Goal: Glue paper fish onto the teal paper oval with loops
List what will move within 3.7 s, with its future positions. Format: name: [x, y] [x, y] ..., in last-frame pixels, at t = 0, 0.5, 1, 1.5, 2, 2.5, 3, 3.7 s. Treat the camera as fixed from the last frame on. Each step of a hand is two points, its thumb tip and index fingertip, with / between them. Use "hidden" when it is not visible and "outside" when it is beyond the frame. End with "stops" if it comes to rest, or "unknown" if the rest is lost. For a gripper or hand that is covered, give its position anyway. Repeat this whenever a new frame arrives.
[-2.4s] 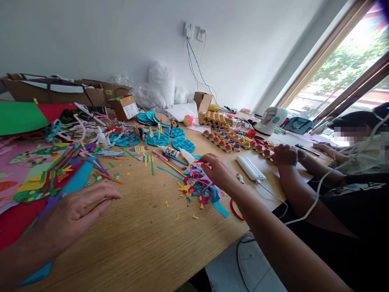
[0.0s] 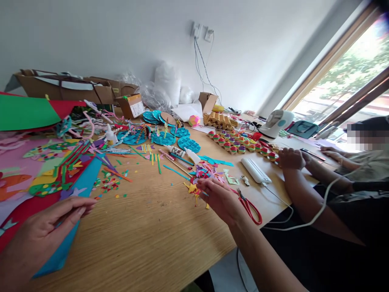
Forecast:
pile of colorful paper scraps: [205, 177] [206, 176] [203, 184] [203, 184] [209, 178] stops
right hand: [207, 180]/[204, 182] [201, 178]/[203, 181] [203, 176]/[200, 168] [213, 180]/[206, 171] [176, 172]/[168, 160] [166, 176]/[160, 165] [171, 169]/[166, 159] [175, 170]/[165, 161]

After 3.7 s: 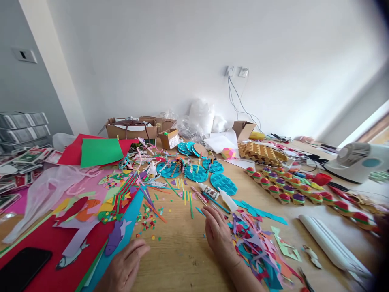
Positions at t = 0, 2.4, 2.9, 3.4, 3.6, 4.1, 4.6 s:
teal paper oval with loops: [223, 184] [223, 184] [225, 183] [229, 177] stops
white glue bottle with yellow label: [228, 200] [228, 200] [228, 200] [228, 200] [228, 200] [226, 196] [225, 191]
left hand: [135, 257]/[150, 249] [222, 175]/[222, 177] unknown

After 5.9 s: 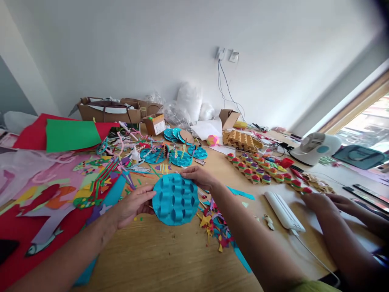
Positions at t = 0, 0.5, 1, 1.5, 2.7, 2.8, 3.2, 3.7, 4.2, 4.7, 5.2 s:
teal paper oval with loops: [175, 200] [147, 187] [169, 208] [183, 215] [161, 229] stops
white glue bottle with yellow label: [207, 181] [207, 181] [207, 181] [207, 181] [207, 181] [207, 181] [207, 181] [206, 178] [217, 167] [180, 194] [170, 204]
left hand: [160, 193]/[164, 193] [136, 206]/[138, 191] [151, 237]/[155, 234] [138, 240]/[149, 224] [143, 223]/[152, 213] [141, 220]/[149, 214] [139, 222]/[140, 225] [136, 228]/[141, 228] [138, 225]/[141, 222] [167, 197]/[169, 187] [170, 201]/[170, 196]
right hand: [181, 175]/[179, 175] [178, 202]/[177, 201] [187, 210]/[184, 209] [202, 215]/[196, 213] [182, 214]/[176, 214] [186, 213]/[181, 210] [213, 192]/[210, 193] [204, 179]/[209, 178] [214, 172]/[219, 169] [183, 203]/[178, 194] [179, 208]/[172, 202]

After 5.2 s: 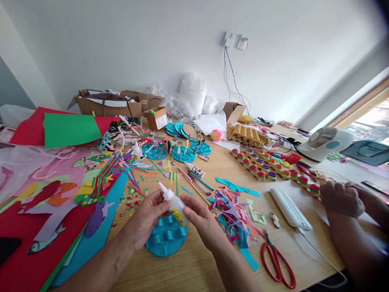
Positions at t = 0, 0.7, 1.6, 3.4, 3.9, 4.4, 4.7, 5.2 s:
white glue bottle with yellow label: [174, 204] [177, 209] [192, 194] [188, 206] stops
orange paper fish on a teal strip: hidden hidden hidden hidden [170, 126] [160, 126] [157, 151] [168, 165]
left hand: [174, 201]/[174, 195] [168, 201]/[169, 199] [166, 235]/[170, 237] unknown
right hand: [184, 208]/[176, 202] [174, 219]/[178, 202] [192, 197]/[194, 192] [171, 142]/[173, 139] [169, 132]/[171, 133] [154, 142]/[158, 145] [151, 168]/[150, 172] [155, 186]/[156, 182]

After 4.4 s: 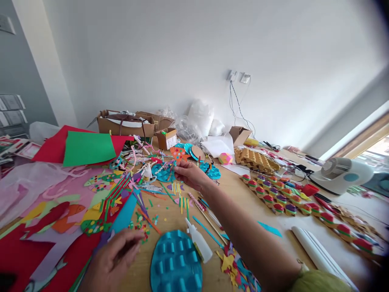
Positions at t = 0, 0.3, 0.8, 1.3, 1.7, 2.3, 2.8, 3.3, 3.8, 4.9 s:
orange paper fish on a teal strip: [179, 152] [177, 181] [186, 195] [183, 207] [183, 214] [182, 216] [182, 218] [185, 217] [183, 221] [182, 222]
left hand: [145, 241]/[145, 236] [167, 225]/[165, 214] [177, 225]/[174, 222] [178, 221]/[175, 220] [177, 220]/[174, 218] [175, 220]/[172, 226] [174, 225]/[171, 229] [177, 228]/[174, 232] [171, 229]/[167, 232] [173, 235]/[169, 243]
right hand: [173, 169]/[174, 170] [172, 200]/[169, 202] [175, 222]/[174, 215] [175, 217]/[170, 218] [174, 218]/[171, 223] [175, 219]/[170, 220] [173, 222]/[169, 225] [175, 223]/[168, 226] [172, 226]/[167, 231] [171, 232]/[167, 239]

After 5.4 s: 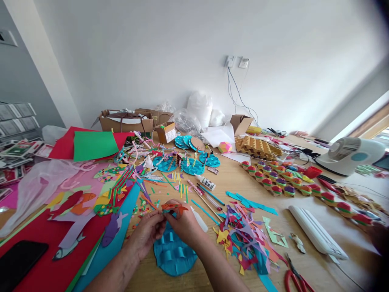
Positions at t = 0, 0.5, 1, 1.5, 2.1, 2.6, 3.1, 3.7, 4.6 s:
orange paper fish on a teal strip: [174, 208] [177, 202] [179, 194] [174, 201] [172, 201] [173, 199] [173, 202] [174, 206] [182, 199]
right hand: [168, 213]/[162, 216] [171, 214]/[166, 218] [172, 211]/[169, 213] [169, 213]/[166, 215] [170, 215]/[167, 216] [170, 216]/[169, 211] [170, 215]/[168, 214] [172, 219]/[172, 218] [177, 220]/[174, 221]

